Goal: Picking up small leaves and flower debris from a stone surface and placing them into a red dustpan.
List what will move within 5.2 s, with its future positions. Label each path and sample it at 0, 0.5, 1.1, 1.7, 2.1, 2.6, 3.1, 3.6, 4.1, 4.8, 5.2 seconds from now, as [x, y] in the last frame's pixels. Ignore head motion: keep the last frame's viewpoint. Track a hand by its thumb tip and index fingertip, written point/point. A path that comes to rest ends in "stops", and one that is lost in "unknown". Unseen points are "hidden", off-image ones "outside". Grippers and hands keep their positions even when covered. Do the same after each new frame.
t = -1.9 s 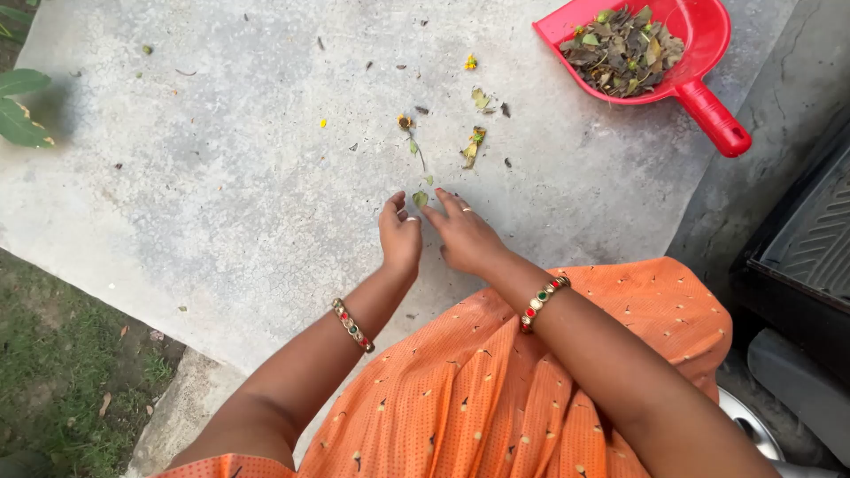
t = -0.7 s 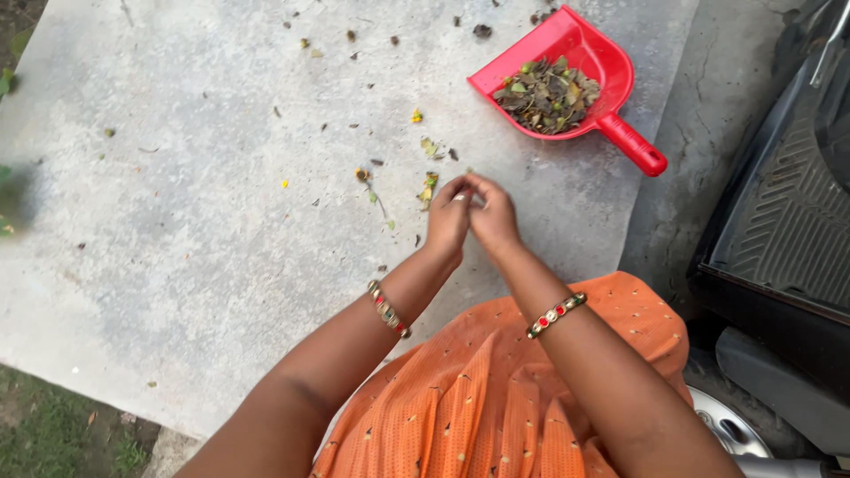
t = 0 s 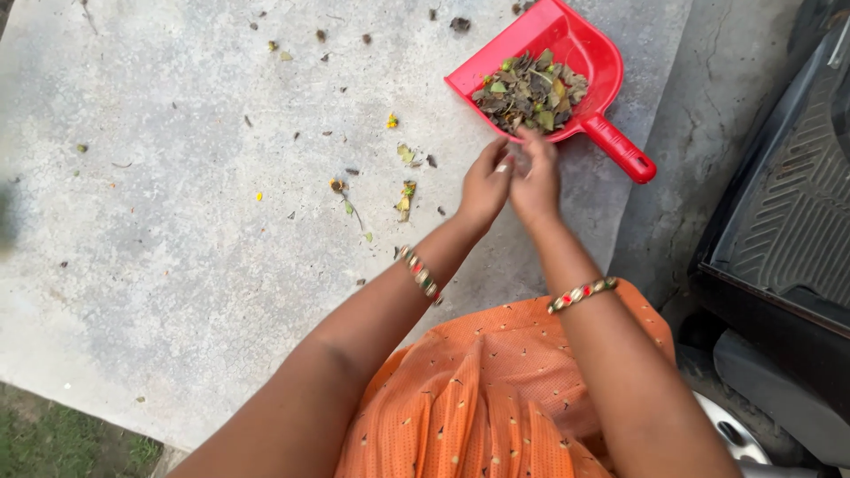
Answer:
left hand: [510, 158]/[505, 138] [363, 249]/[364, 231] [392, 259]/[392, 241] [463, 191]/[464, 179] [539, 83]/[536, 64] [378, 189]/[380, 180] [389, 217]/[387, 206] [435, 220]/[439, 207] [543, 119]/[536, 109] [404, 173]/[404, 162] [385, 190]/[389, 182]
right hand: [507, 163]/[519, 129] [420, 261]/[400, 233] [409, 276]/[396, 257] [459, 204]/[461, 187] [532, 118]/[548, 79] [426, 226]/[414, 195] [422, 258]/[405, 218] [438, 228]/[437, 213] [538, 129]/[531, 122] [442, 202]/[432, 174] [416, 241]/[400, 194]

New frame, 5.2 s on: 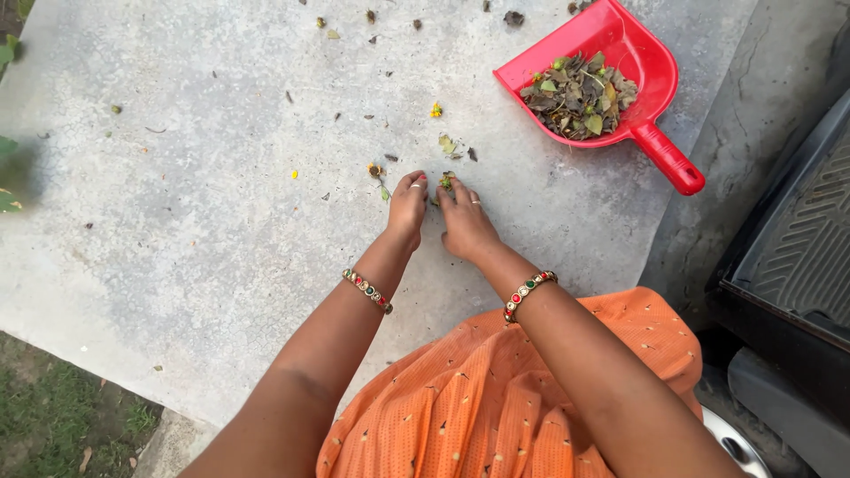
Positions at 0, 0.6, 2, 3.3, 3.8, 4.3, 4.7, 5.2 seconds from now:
wilted yellow flower sprig: [446, 182] [468, 184] [592, 88] stops
left hand: [423, 180]/[426, 173] [471, 196]/[470, 181] [461, 245]/[452, 219] [469, 226]/[465, 208] [575, 135]/[563, 116] [496, 162]/[492, 147] [460, 210]/[461, 196] [461, 219]/[469, 194]
right hand: [452, 234]/[440, 186] [462, 225]/[471, 190] [475, 253]/[465, 218] [466, 253]/[474, 212] [571, 140]/[569, 121] [511, 189]/[521, 160] [474, 220]/[473, 189] [476, 211]/[474, 208]

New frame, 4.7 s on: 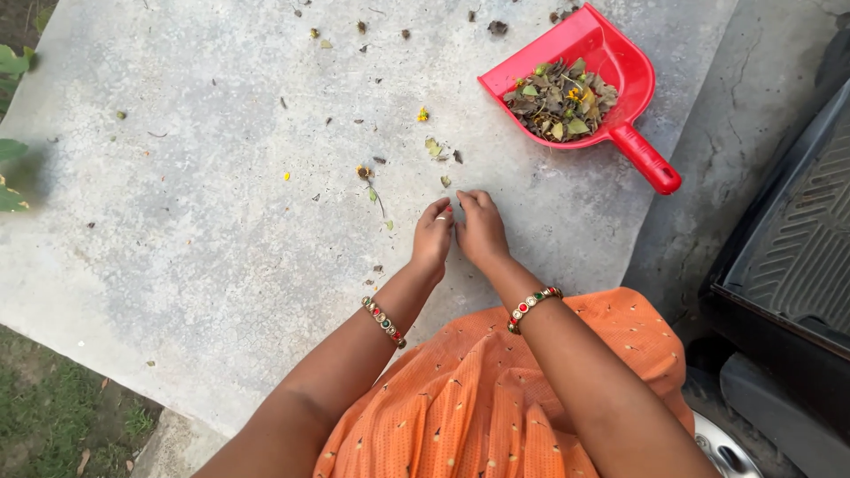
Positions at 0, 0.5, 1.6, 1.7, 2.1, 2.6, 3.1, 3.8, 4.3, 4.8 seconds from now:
left hand: [448, 213]/[450, 200] [449, 222]/[457, 198] [556, 128]/[562, 116] [560, 124]/[563, 115] [552, 131]/[553, 121] [446, 204]/[437, 176] [444, 204]/[440, 173] [462, 208]/[460, 184] [448, 203]/[451, 184] [452, 203]/[453, 183]
right hand: [461, 223]/[460, 192] [463, 213]/[461, 210] [564, 132]/[566, 124] [569, 132]/[569, 122] [556, 145]/[563, 126] [452, 203]/[443, 179] [452, 212]/[438, 184] [459, 224]/[468, 192] [466, 235]/[454, 195] [472, 231]/[462, 188]

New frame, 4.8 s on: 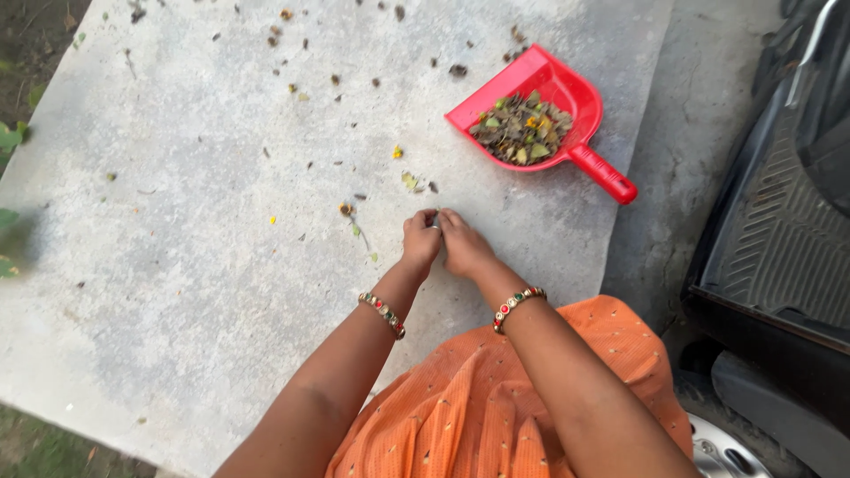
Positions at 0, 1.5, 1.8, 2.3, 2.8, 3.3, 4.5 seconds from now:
left hand: [434, 230]/[434, 212] [422, 224]/[414, 195] [425, 216]/[426, 185] [430, 220]/[431, 190] [487, 195]/[483, 175] [535, 173]/[535, 145] [419, 234]/[412, 191]
right hand: [456, 255]/[442, 215] [431, 235]/[418, 199] [435, 241]/[428, 190] [432, 244]/[441, 190] [479, 200]/[483, 178] [533, 169]/[542, 146] [430, 236]/[416, 194]

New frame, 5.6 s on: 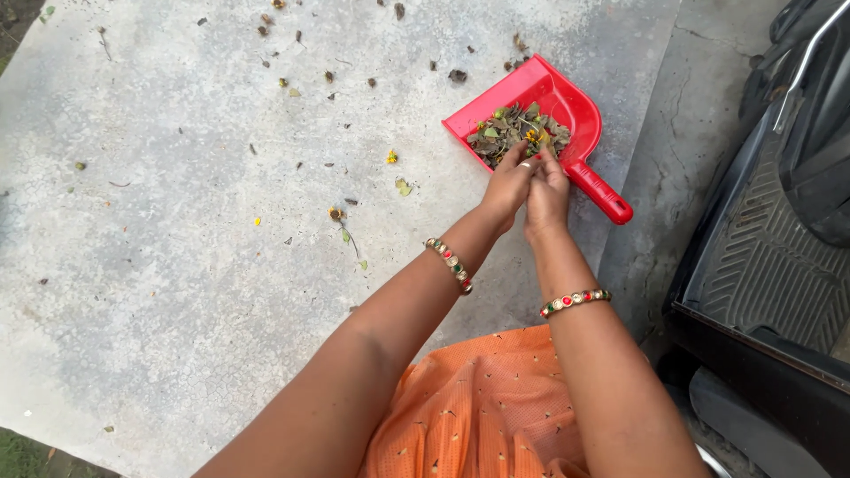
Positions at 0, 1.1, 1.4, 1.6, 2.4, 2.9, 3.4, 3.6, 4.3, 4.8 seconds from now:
left hand: [535, 159]/[526, 142] [414, 221]/[391, 186] [413, 217]/[394, 190] [420, 220]/[409, 194] [526, 200]/[526, 164] [382, 335]/[373, 304] [348, 323]/[335, 300] [350, 317]/[344, 300] [352, 318]/[347, 302] [390, 294]/[395, 281]
right hand: [529, 165]/[542, 144] [410, 230]/[394, 198] [410, 233]/[397, 193] [414, 247]/[413, 201] [510, 199]/[530, 158] [408, 350]/[386, 306] [372, 331]/[347, 312] [364, 318]/[349, 298] [356, 308]/[351, 305] [398, 291]/[397, 286]

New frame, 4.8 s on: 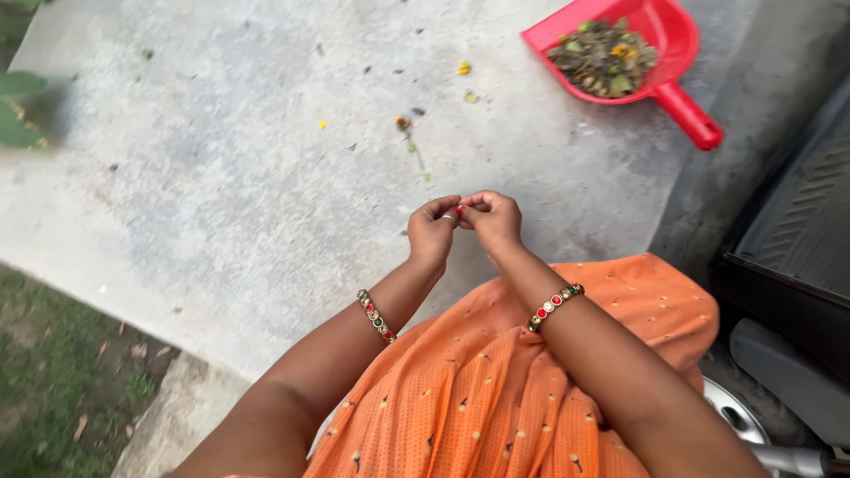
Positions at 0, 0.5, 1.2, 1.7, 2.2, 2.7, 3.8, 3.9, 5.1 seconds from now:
left hand: [453, 209]/[458, 198] [602, 106]/[604, 85] [512, 192]/[508, 176] [427, 275]/[415, 239] [420, 279]/[399, 234] [433, 274]/[422, 229] [613, 85]/[607, 76] [618, 78]/[613, 73] [429, 133]/[415, 113]
right hand: [461, 207]/[461, 203] [606, 103]/[609, 93] [512, 194]/[506, 178] [444, 281]/[425, 245] [436, 271]/[407, 244] [448, 275]/[426, 243] [594, 102]/[610, 76] [599, 96]/[610, 74] [436, 144]/[423, 113]

